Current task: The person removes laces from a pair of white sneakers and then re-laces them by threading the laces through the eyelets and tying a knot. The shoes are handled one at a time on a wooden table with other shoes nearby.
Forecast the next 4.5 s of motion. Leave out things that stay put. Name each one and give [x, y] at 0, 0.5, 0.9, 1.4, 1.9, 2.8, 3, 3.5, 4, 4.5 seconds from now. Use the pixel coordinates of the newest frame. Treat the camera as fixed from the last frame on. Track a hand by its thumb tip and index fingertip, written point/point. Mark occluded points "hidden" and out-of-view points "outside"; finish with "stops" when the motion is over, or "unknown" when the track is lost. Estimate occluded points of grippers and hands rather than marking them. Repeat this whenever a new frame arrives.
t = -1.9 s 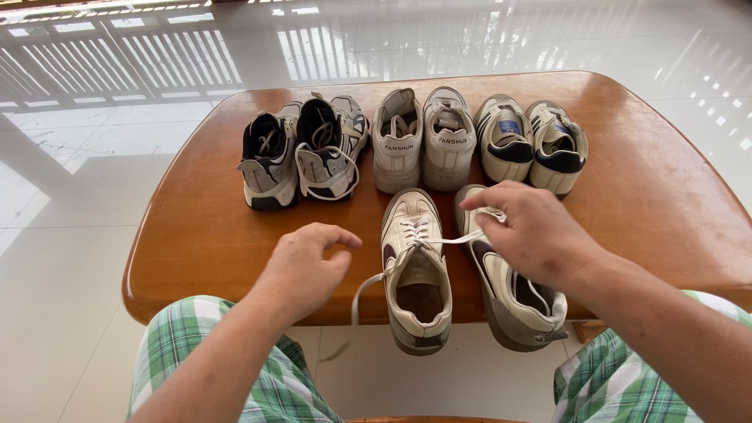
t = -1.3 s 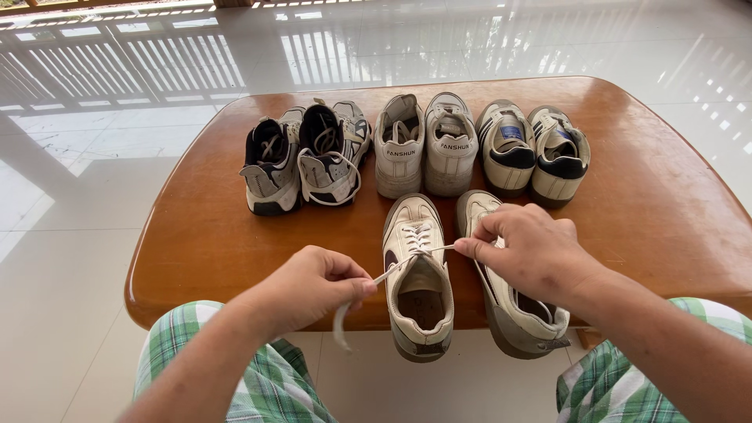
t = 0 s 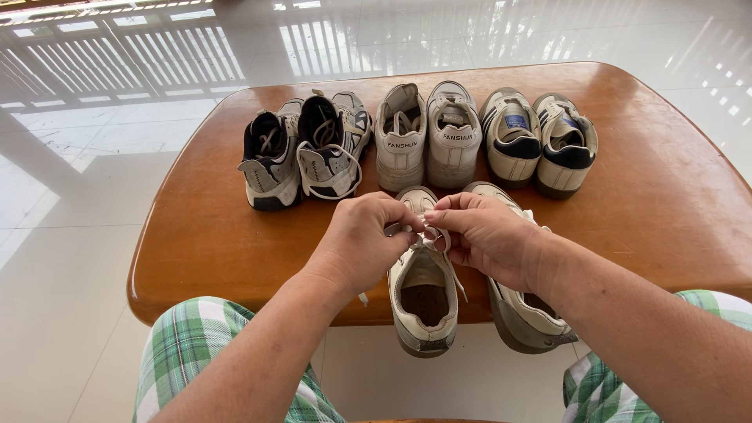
cream sneaker with purple swoosh: [422, 274] [424, 274] [419, 271] [421, 273] [414, 270] [432, 271] [480, 271] [575, 237] [585, 236] [603, 239]
cream sneaker with purple swoosh: [519, 291] [519, 291] [519, 291] [519, 291] [519, 291] [515, 247] [555, 246] [663, 230] [674, 223] [689, 225]
white sneaker with black stripes: [510, 136] [510, 136] [510, 136] [510, 136] [510, 136] [510, 136] [510, 136] [510, 136] [513, 113] [505, 109]
white sneaker with black stripes: [564, 143] [564, 143] [564, 143] [564, 143] [564, 143] [564, 143] [564, 143] [564, 143] [573, 114] [565, 117]
left hand: [415, 233]/[417, 227] [420, 220]/[415, 220] [370, 261]/[369, 260] [400, 267]/[398, 268] [414, 292]/[419, 292] [417, 303]/[412, 293] [472, 305]/[466, 300] [564, 243]/[547, 233] [576, 173]/[575, 123] [566, 169]/[557, 133]
right hand: [431, 215]/[433, 215] [431, 221]/[427, 230] [473, 228]/[477, 229] [452, 236]/[434, 201] [429, 253]/[429, 254] [485, 302]/[515, 292] [502, 303]/[529, 303] [565, 322]/[583, 299] [585, 316]/[608, 300] [613, 322]/[638, 305]

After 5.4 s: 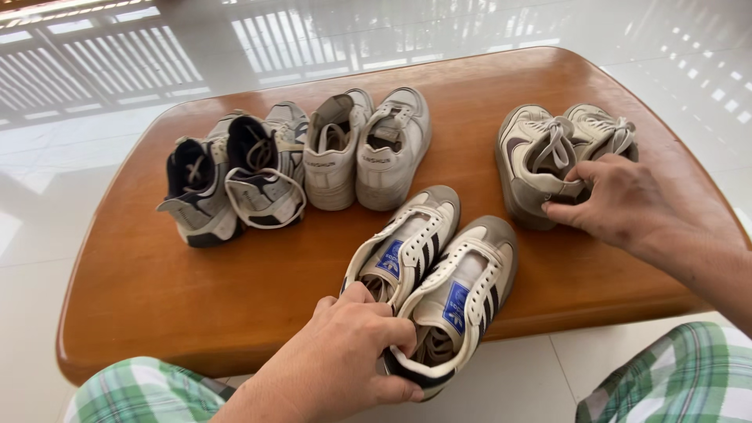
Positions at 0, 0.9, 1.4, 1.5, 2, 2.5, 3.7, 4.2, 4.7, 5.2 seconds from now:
cream sneaker with purple swoosh: [536, 165] [493, 153] stops
cream sneaker with purple swoosh: [599, 141] [552, 144] stops
white sneaker with black stripes: [399, 249] [337, 284] [349, 292] [345, 294] [330, 306] [317, 302] [319, 334] stops
white sneaker with black stripes: [458, 300] [412, 298] [424, 305] [422, 309] [409, 315] [408, 321] [398, 330] [398, 330] [403, 329] [406, 306]
white flat shoelace: hidden hidden hidden hidden hidden hidden [319, 272] [272, 208] [362, 303] [378, 280]
left hand: [417, 408]/[400, 368] [443, 412]/[410, 370] [435, 419]/[422, 369] [420, 419]/[408, 360] [349, 411]/[373, 347] [360, 385]/[360, 369] [173, 251]/[202, 262] outside [330, 219]/[346, 220] [364, 242]/[361, 242]
right hand: [550, 213]/[575, 182] [494, 241]/[523, 185] [445, 337]/[464, 295] [448, 341]/[461, 297] [425, 351]/[447, 305] [423, 325]/[441, 297] [442, 311]/[432, 315] [564, 220]/[532, 217] [414, 256]/[411, 251] [393, 252]/[409, 248]

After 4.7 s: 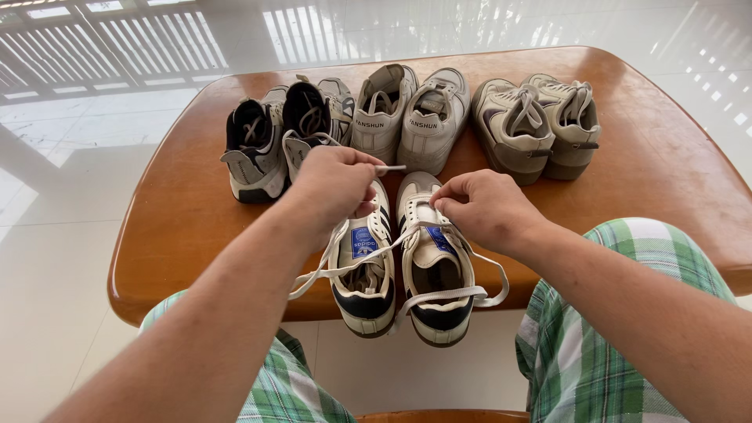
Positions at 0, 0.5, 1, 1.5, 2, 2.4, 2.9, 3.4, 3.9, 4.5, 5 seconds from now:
white sneaker with black stripes: [434, 258] [434, 246] [432, 249] [435, 251] [435, 250] [435, 254] [443, 252] [430, 249] [433, 254] [434, 275] [437, 254]
white flat shoelace: [394, 244] [404, 232] [404, 233] [405, 235] [406, 234] [417, 229] [423, 232] [445, 232] [438, 219] [459, 283] [446, 223]
left hand: [373, 167]/[384, 171] [393, 198]/[390, 199] [392, 201]/[394, 201] [408, 210]/[408, 199] [404, 194]/[401, 194] [404, 202]/[406, 208] [434, 196]/[426, 184] [419, 198]/[419, 194] [426, 200]/[425, 200] [527, 114]/[520, 119] [424, 220]/[413, 202]
right hand: [441, 206]/[436, 205] [420, 206]/[433, 205] [418, 209]/[430, 210] [416, 211]/[433, 210] [419, 211]/[429, 212] [420, 209]/[426, 211] [434, 206]/[435, 198] [475, 172]/[482, 173] [428, 222]/[445, 208] [432, 224]/[449, 210] [446, 211]/[447, 216]

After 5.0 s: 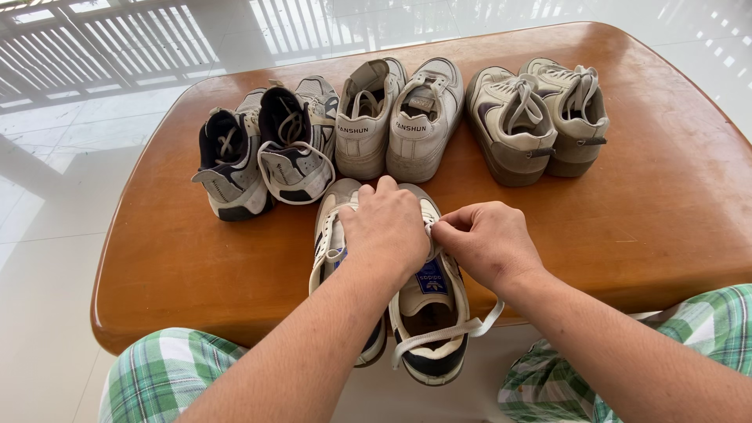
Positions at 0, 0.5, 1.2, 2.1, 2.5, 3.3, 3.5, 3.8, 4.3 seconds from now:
white sneaker with black stripes: [428, 282] [417, 274] [422, 275] [414, 272] [415, 273] [450, 271] [456, 282] [437, 287] [437, 284]
white flat shoelace: [437, 241] [435, 239] [433, 231] [435, 239] [433, 242] [475, 219] [485, 220] [455, 238] [493, 208]
left hand: [413, 238]/[400, 218] [417, 222]/[415, 224] [415, 211]/[406, 214] [417, 221]/[417, 221] [414, 220]/[410, 220] [401, 255]/[402, 245] [415, 260]/[409, 266] [414, 271]/[402, 253] [398, 268]/[396, 267]
right hand: [437, 228]/[438, 232] [435, 223]/[436, 222] [432, 220]/[432, 222] [431, 219]/[430, 219] [434, 213]/[430, 208] [609, 100]/[600, 100] [568, 155]/[575, 128] [460, 232]/[463, 229] [580, 160]/[593, 163]

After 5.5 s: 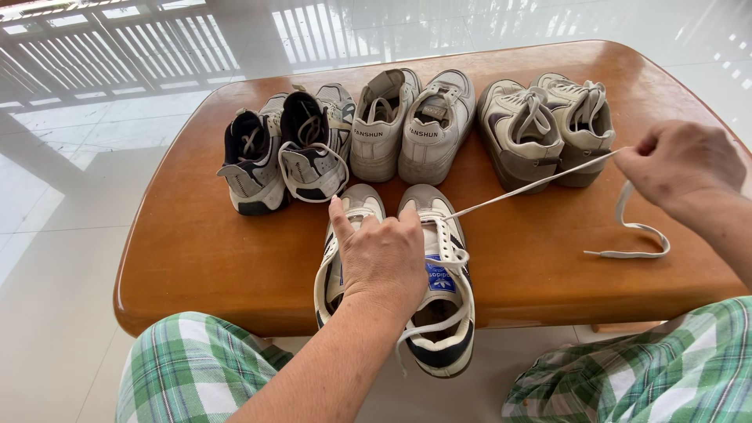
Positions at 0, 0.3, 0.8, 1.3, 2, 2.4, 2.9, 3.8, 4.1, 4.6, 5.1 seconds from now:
white flat shoelace: [535, 184] [555, 201] [444, 223] [427, 261] [432, 207] [447, 141] [448, 146] [455, 211] [457, 214] [452, 212] [450, 211]
left hand: [396, 248]/[403, 241] [407, 250]/[408, 233] [375, 222]/[381, 233] [438, 272]/[445, 259] [433, 170]/[465, 197] [450, 154]/[477, 172] [435, 192]/[453, 210] [388, 193]/[381, 198] [429, 227]/[431, 223] [436, 221]/[431, 222] [440, 223]/[437, 225]
right hand: [630, 160]/[644, 164] [656, 183]/[672, 188] [461, 229]/[472, 230] [434, 246]/[408, 274] [420, 151]/[403, 183] [446, 3]/[408, 46] [460, 19]/[426, 45] [434, 251]/[460, 231] [446, 242]/[454, 238] [458, 226]/[452, 221] [453, 229]/[449, 226]

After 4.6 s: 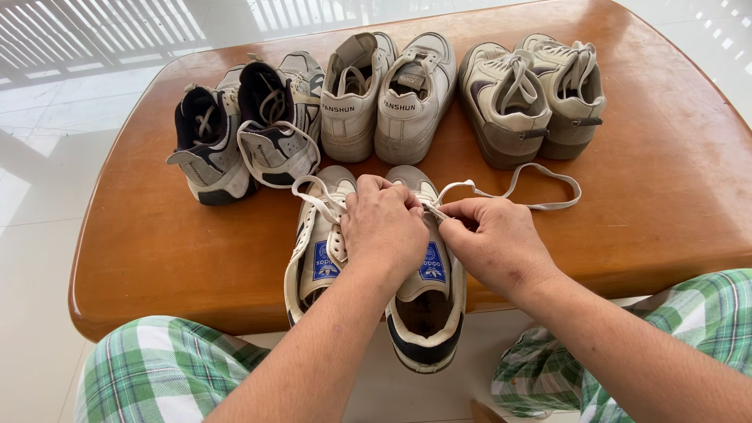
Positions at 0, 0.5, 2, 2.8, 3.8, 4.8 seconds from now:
white sneaker with black stripes: [423, 270] [424, 272] [432, 273] [421, 282] [432, 294] [427, 285]
white flat shoelace: [437, 204] [435, 203] [464, 216] [554, 220] [482, 214] [562, 220]
left hand: [420, 214]/[415, 215] [425, 217]/[421, 219] [407, 252]/[410, 225] [397, 271]/[379, 209] [408, 293]/[383, 229] [402, 229]/[403, 208]
right hand: [444, 221]/[437, 214] [439, 223]/[435, 220] [478, 229]/[482, 225] [455, 237]/[453, 217] [490, 216]/[501, 221] [442, 227]/[451, 225]

